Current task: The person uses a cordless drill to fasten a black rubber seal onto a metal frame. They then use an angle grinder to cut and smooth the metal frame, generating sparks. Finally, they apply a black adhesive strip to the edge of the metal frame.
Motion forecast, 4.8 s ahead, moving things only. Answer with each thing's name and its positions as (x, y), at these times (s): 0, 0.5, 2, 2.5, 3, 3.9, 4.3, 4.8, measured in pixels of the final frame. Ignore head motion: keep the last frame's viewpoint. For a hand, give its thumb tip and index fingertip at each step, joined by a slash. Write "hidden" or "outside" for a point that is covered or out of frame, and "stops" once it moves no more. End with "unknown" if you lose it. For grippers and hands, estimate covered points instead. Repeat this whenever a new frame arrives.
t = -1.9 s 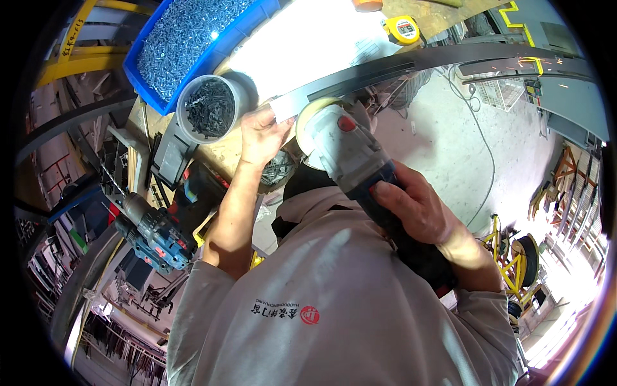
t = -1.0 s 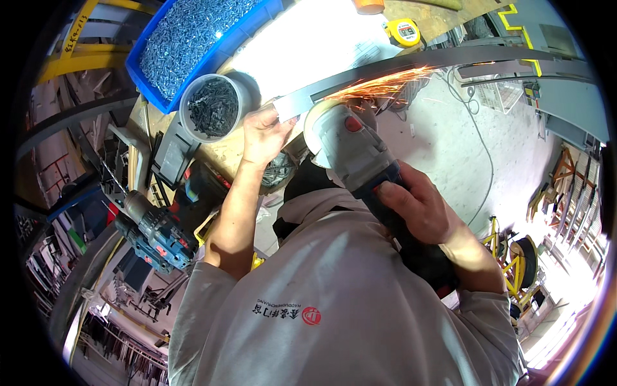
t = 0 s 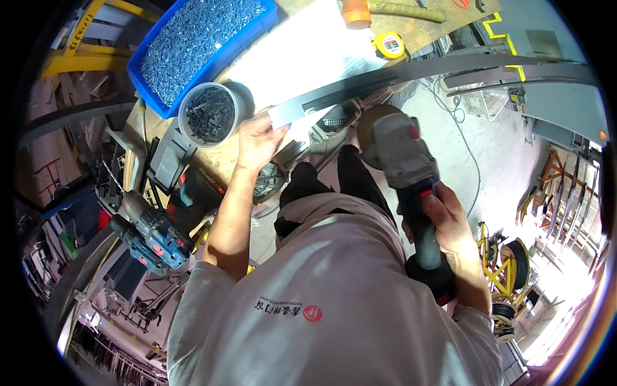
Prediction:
cordless angle grinder: (415, 193) (553, 184) outside stops
long gray metal frame profile: (410, 70) (449, 68) (440, 84) (418, 83) (467, 68) (458, 83) (480, 78) (499, 74)
left hand: (288, 125)/(289, 117) (273, 122)/(271, 111) (262, 149)/(265, 143) (265, 154)/(255, 144) (264, 126)/(248, 119) (205, 188)/(203, 184) (276, 150)/(255, 143) (451, 62)/(443, 63)
right hand: (425, 195)/(408, 188) (550, 192)/(535, 167) outside (465, 9)/outside (503, 68)/(499, 55) (482, 85)/(477, 75) (477, 83)/(471, 75) (491, 46)/(486, 34)

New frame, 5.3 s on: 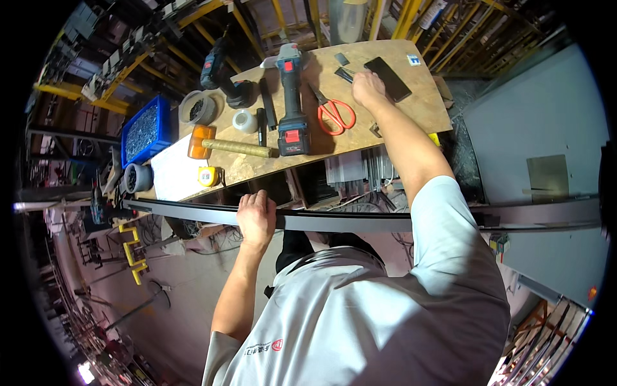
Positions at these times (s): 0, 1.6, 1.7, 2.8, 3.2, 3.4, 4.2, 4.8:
long gray metal frame profile: (299, 222) (272, 224) stops
small black adhesive tube: (345, 75) (289, 194) (288, 194) (292, 198) (297, 196) stops
left hand: (270, 199)/(266, 198) (292, 201)/(299, 195) (292, 201)/(299, 195) (296, 208)/(299, 197) stops
right hand: (357, 83)/(360, 81) (292, 183)/(296, 180) (293, 184)/(297, 180) (301, 188)/(306, 182) (317, 176)/(318, 176) (304, 187)/(305, 186) (309, 194)/(302, 189) (312, 191)/(305, 188)

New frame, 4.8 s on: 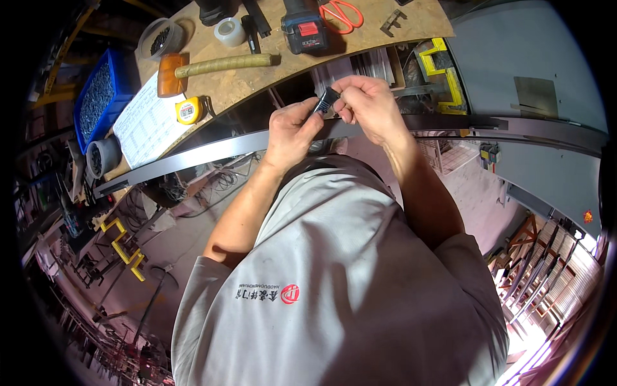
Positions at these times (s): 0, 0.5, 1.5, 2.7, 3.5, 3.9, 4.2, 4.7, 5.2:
right hand: (340, 93)/(331, 91) (343, 95)/(331, 91) (340, 88)/(342, 84) (328, 82)/(321, 69) (332, 97)/(327, 90) (335, 96)/(325, 93) (333, 94)/(324, 91) (337, 95)/(326, 93) (339, 98)/(328, 95)

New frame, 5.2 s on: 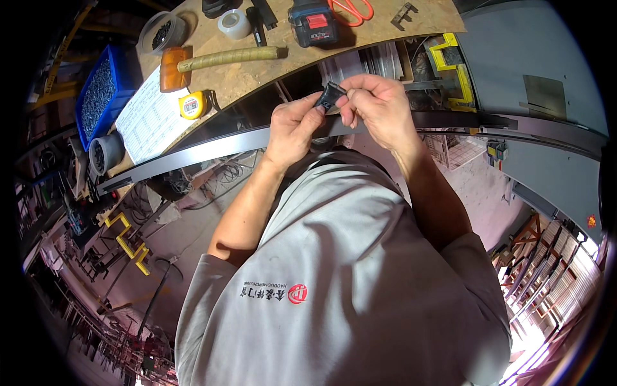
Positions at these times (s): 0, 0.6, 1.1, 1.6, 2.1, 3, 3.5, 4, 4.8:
left hand: (323, 109)/(331, 94) (323, 108)/(329, 97) (326, 112)/(333, 97) (326, 113)/(334, 98) (332, 116)/(337, 100) (331, 114)/(335, 92) (330, 117)/(336, 94) stops
right hand: (349, 94)/(337, 91) (354, 84)/(348, 83) (342, 88)/(335, 88) (340, 85)/(335, 88) (337, 85)/(334, 87) (344, 86)/(338, 86) (339, 89)/(336, 87) (344, 89)/(337, 91) (350, 85)/(346, 85)

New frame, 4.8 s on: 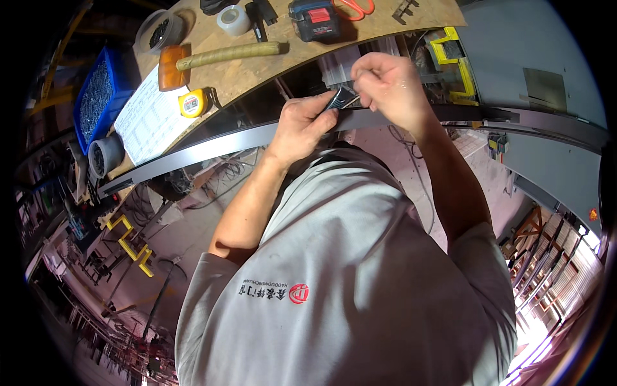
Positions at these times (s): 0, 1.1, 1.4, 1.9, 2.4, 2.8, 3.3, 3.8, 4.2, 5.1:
small black adhesive tube: (340, 98) (339, 100) (336, 100) (331, 95) (332, 96) (331, 94) (332, 98) (321, 100) (320, 98) (423, 73)
left hand: (335, 114)/(344, 96) (333, 114)/(343, 95) (330, 113)/(339, 93) (326, 109)/(334, 93) (330, 109)/(340, 95) (327, 109)/(339, 94) (326, 108)/(333, 99) (320, 110)/(325, 107) (321, 109)/(325, 103) (423, 84)/(421, 80)
right hand: (354, 79)/(350, 79) (349, 85)/(347, 84) (353, 88)/(350, 87) (348, 82)/(343, 84) (343, 83)/(337, 84) (346, 82)/(339, 83) (352, 85)/(350, 85) (390, 56)/(388, 57) (430, 127)/(461, 115) (443, 141)/(449, 115)

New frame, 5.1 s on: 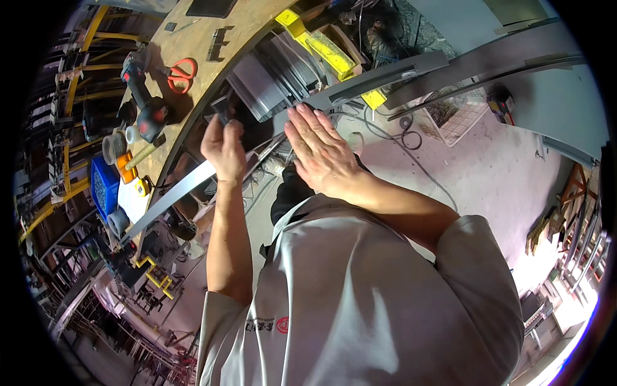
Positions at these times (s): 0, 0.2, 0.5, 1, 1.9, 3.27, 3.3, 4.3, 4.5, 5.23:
long gray metal frame profile: (253, 138) (253, 138) (253, 138) (253, 138) (253, 138) (272, 128) stops
small black adhesive tube: (224, 111) (215, 117) (220, 114) (230, 111) (240, 109) (383, 65) (394, 69) (370, 97) (367, 97) (365, 104)
left hand: (225, 122)/(232, 116) (222, 124)/(228, 116) (226, 121)/(231, 112) (235, 121)/(241, 112) (246, 120)/(251, 115) (252, 126)/(250, 123) (252, 125)/(249, 123) (247, 121)/(247, 119) stops
right hand: (299, 156)/(292, 124) (325, 150)/(317, 124) (363, 126)/(354, 103) (430, 95)/(433, 61) (350, 81)/(352, 59) (372, 66)/(367, 61) (374, 72)/(371, 67) (359, 101)/(361, 92) (357, 100)/(359, 92) (353, 103)/(356, 93)

